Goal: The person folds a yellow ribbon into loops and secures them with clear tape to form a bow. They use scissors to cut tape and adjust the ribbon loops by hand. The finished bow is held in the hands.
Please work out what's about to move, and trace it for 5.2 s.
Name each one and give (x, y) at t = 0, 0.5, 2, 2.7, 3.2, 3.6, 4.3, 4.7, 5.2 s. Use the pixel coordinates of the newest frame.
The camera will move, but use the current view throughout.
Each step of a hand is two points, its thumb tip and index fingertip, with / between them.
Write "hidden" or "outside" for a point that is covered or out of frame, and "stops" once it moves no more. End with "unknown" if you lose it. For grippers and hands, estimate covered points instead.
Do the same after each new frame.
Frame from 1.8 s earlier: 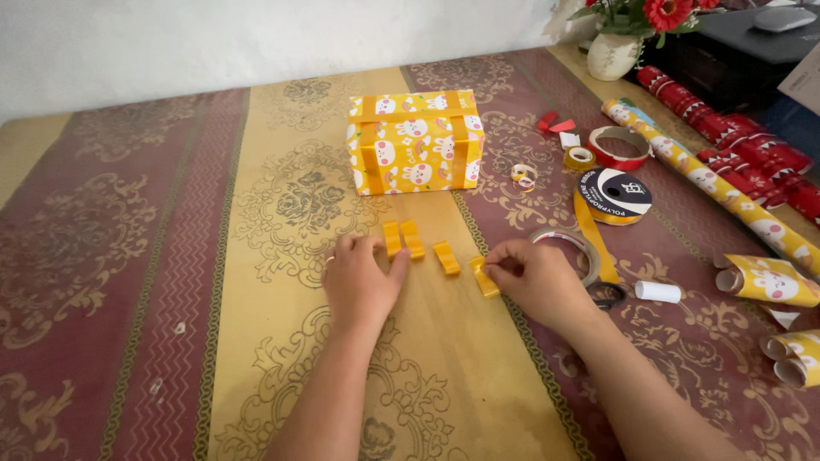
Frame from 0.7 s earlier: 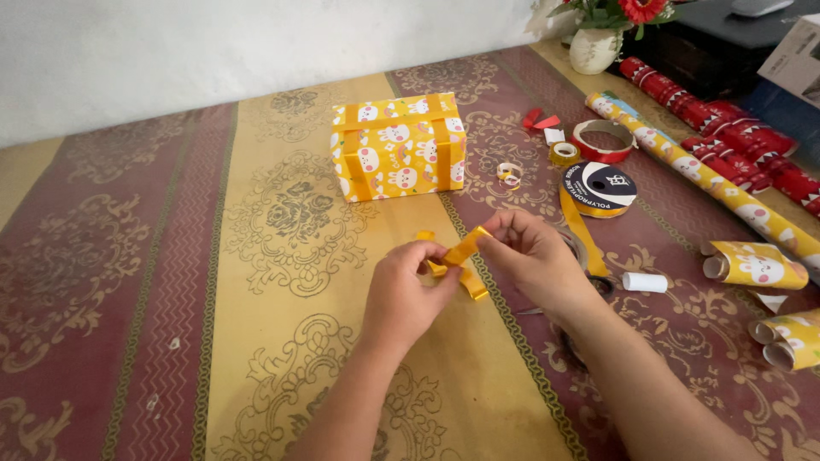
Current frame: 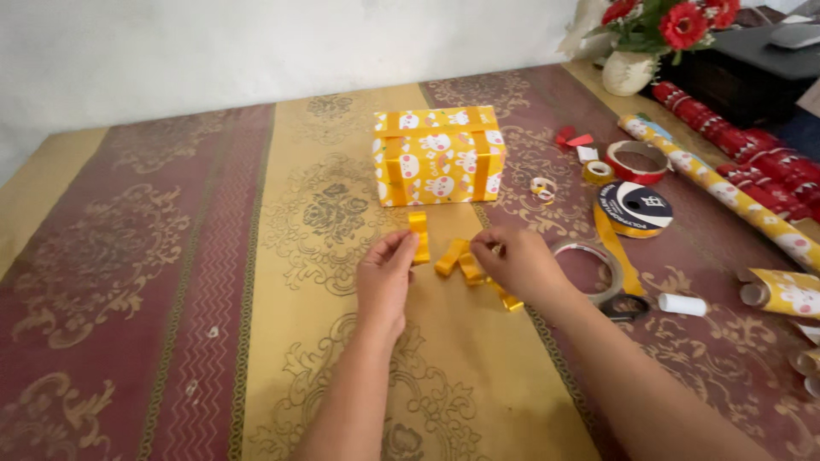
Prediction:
yellow ribbon loop: (418, 237) (415, 235) (475, 247) (473, 247) (474, 249) (474, 251) (470, 245) (485, 242) (481, 243)
yellow ribbon loop: (451, 256) (460, 257) (487, 241) (484, 243) (484, 244) (484, 246) (481, 243) stops
left hand: (412, 237)/(412, 235) (409, 238)/(410, 237) (467, 249)/(471, 245) (470, 250)/(473, 249) (469, 253)/(470, 251) (471, 253)/(473, 252) (467, 250)/(469, 245) (449, 244)/(459, 234) (446, 241)/(458, 234)
right hand: (475, 251)/(477, 248) (459, 254)/(469, 251) (491, 243)/(488, 226) (489, 242)/(485, 229) (488, 244)/(487, 233) (488, 249)/(488, 223) (484, 255)/(472, 249) (494, 264)/(499, 245) (496, 262)/(502, 244)

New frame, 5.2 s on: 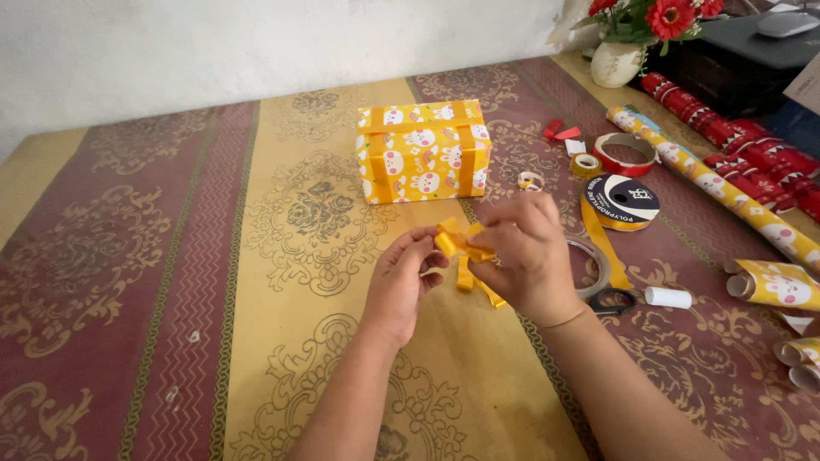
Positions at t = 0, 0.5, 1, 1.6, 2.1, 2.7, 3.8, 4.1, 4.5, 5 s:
yellow ribbon loop: (463, 241) (459, 242) (440, 246) (420, 271) (431, 268) stops
yellow ribbon loop: (459, 239) (468, 241) (447, 245) (423, 264) stops
clear tape roll: (583, 268) (583, 268) (583, 268) (583, 268) (583, 268) (583, 268) (573, 271) (556, 268) (548, 244) (560, 230)
left hand: (427, 239)/(440, 232) (456, 253)/(461, 250) (436, 250)/(435, 252) (414, 247)/(394, 235) (627, 376)/(633, 373) (536, 255)/(528, 247) (535, 247)/(533, 236) (522, 244)/(517, 234) (511, 230)/(484, 201) (541, 232)/(538, 205)
right hand: (477, 259)/(481, 241) (474, 252)/(462, 246) (485, 245)/(476, 227) (542, 236)/(539, 231) (601, 216)/(596, 216) (620, 240)/(624, 239) (614, 223)/(587, 226) (616, 246)/(578, 242) (600, 260)/(577, 246) (613, 267)/(590, 256)

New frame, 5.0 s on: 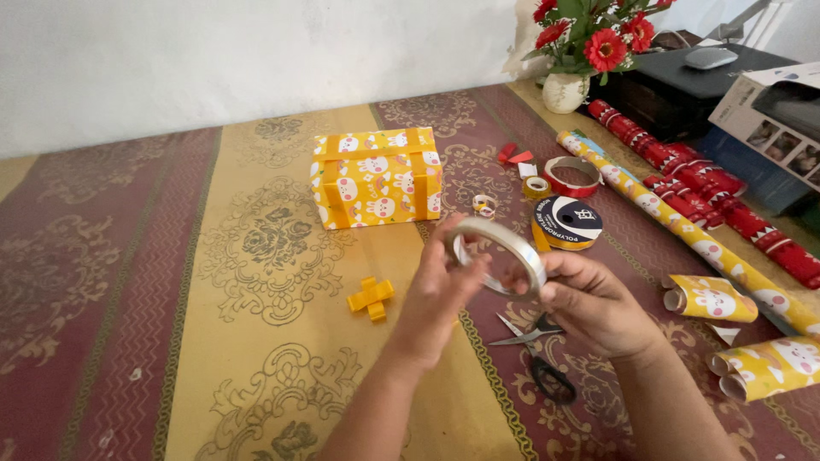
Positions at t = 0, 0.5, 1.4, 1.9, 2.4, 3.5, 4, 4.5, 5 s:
clear tape roll: (497, 257) (507, 262) (471, 261) (480, 271) (491, 304) (501, 332) (501, 335) (505, 352) (486, 354)
left hand: (474, 262)/(476, 234) (500, 290)/(514, 283) (495, 291)/(493, 269) (509, 310)/(500, 270) (518, 344)/(490, 254) (520, 331)/(507, 283) (507, 316)/(504, 282) (523, 337)/(510, 288) (494, 331)/(492, 289)
right hand: (547, 292)/(526, 281) (540, 259)/(523, 229) (511, 278)/(505, 253) (515, 272)/(517, 266) (523, 273)/(523, 268) (542, 254)/(533, 248) (522, 278)/(519, 254) (524, 273)/(520, 263) (521, 287)/(522, 271)

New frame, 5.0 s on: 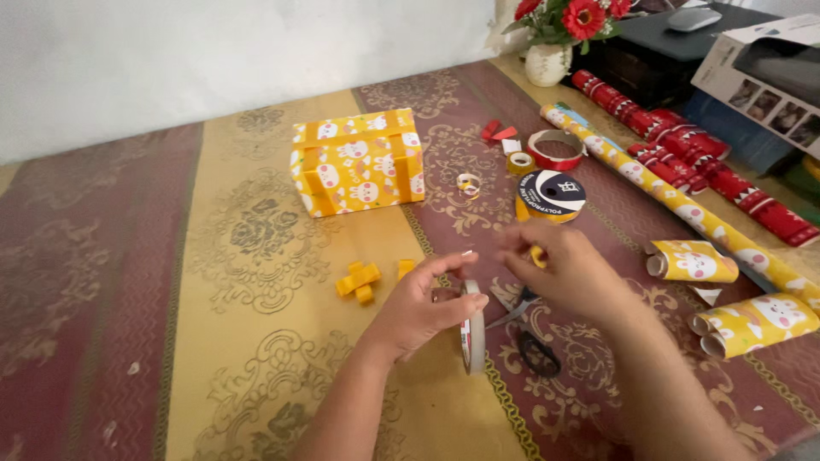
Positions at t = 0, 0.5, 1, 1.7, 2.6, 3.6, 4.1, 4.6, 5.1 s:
clear tape roll: (471, 328) (427, 373) (431, 392) (421, 386) (411, 384) (407, 400) (405, 408) stops
black-handled scissors: (527, 323) (527, 323) (527, 323) (523, 329) (503, 311) (477, 330) (474, 336) (470, 338) (480, 328)
left hand: (476, 303)/(474, 263) (430, 351)/(436, 298) (436, 370)/(434, 305) (421, 363)/(424, 294) (409, 358)/(413, 293) (408, 377)/(425, 308) (404, 381)/(424, 310) (405, 383)/(426, 309) (404, 381)/(420, 302)
right hand: (502, 260)/(503, 243) (493, 302)/(489, 282) (438, 296)/(439, 286) (518, 344)/(507, 297) (522, 332)/(496, 293) (476, 364)/(451, 330) (474, 376)/(451, 339) (465, 380)/(442, 339) (489, 373)/(455, 321)

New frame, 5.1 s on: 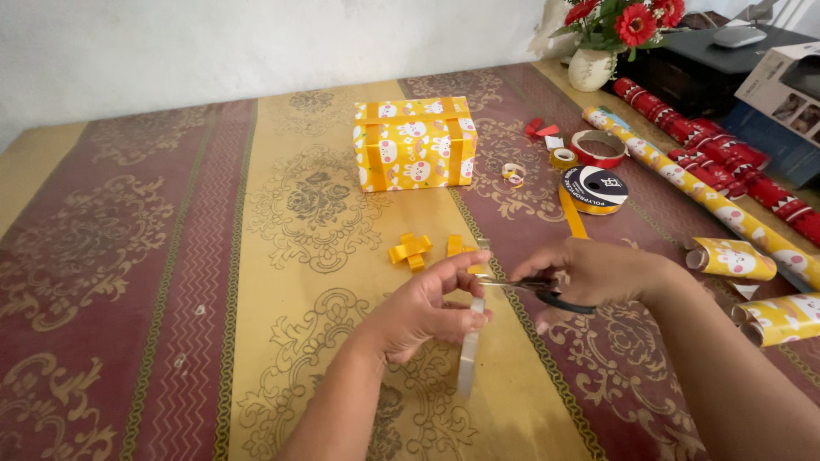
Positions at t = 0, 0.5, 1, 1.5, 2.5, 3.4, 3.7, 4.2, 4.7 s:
clear tape roll: (469, 347) (477, 345) (480, 345) (488, 307) (504, 305) (508, 299) (501, 307) (510, 325) (513, 330)
black-handled scissors: (536, 289) (524, 220) (523, 216) (501, 275) (545, 231) (528, 229) (549, 212) stops
left hand: (477, 319)/(486, 258) (487, 321)/(487, 255) (491, 323)/(486, 250) (490, 257)/(466, 216) (522, 288)/(478, 211) (536, 309)/(482, 220) (528, 302)/(501, 250) (539, 312)/(518, 239) (532, 309)/(517, 238)
right hand: (544, 329)/(510, 283) (504, 240)/(510, 216) (500, 236)/(508, 217) (483, 294)/(476, 266) (526, 250)/(530, 219) (513, 248)/(516, 215) (527, 231)/(536, 202) (525, 231)/(531, 199) (523, 233)/(528, 195)

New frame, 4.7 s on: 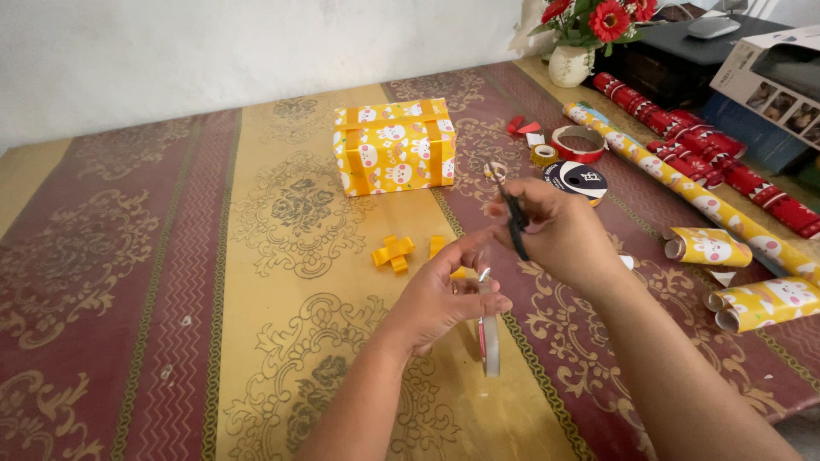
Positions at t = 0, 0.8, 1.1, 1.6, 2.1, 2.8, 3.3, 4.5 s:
black-handled scissors: (512, 213) (540, 279) (534, 277) (525, 276) (527, 275) (551, 265) stops
left hand: (504, 306)/(490, 237) (494, 298)/(478, 231) (500, 302)/(483, 232) (504, 308)/(487, 237) (504, 306)/(487, 236) (496, 297)/(471, 225) (508, 305)/(486, 228) (471, 237)/(490, 224)
right hand: (494, 232)/(498, 194) (540, 310)/(524, 289) (538, 307)/(516, 289) (533, 299)/(510, 294) (530, 307)/(511, 295) (564, 290)/(564, 267) (499, 223)/(494, 213) (443, 331)/(439, 322)

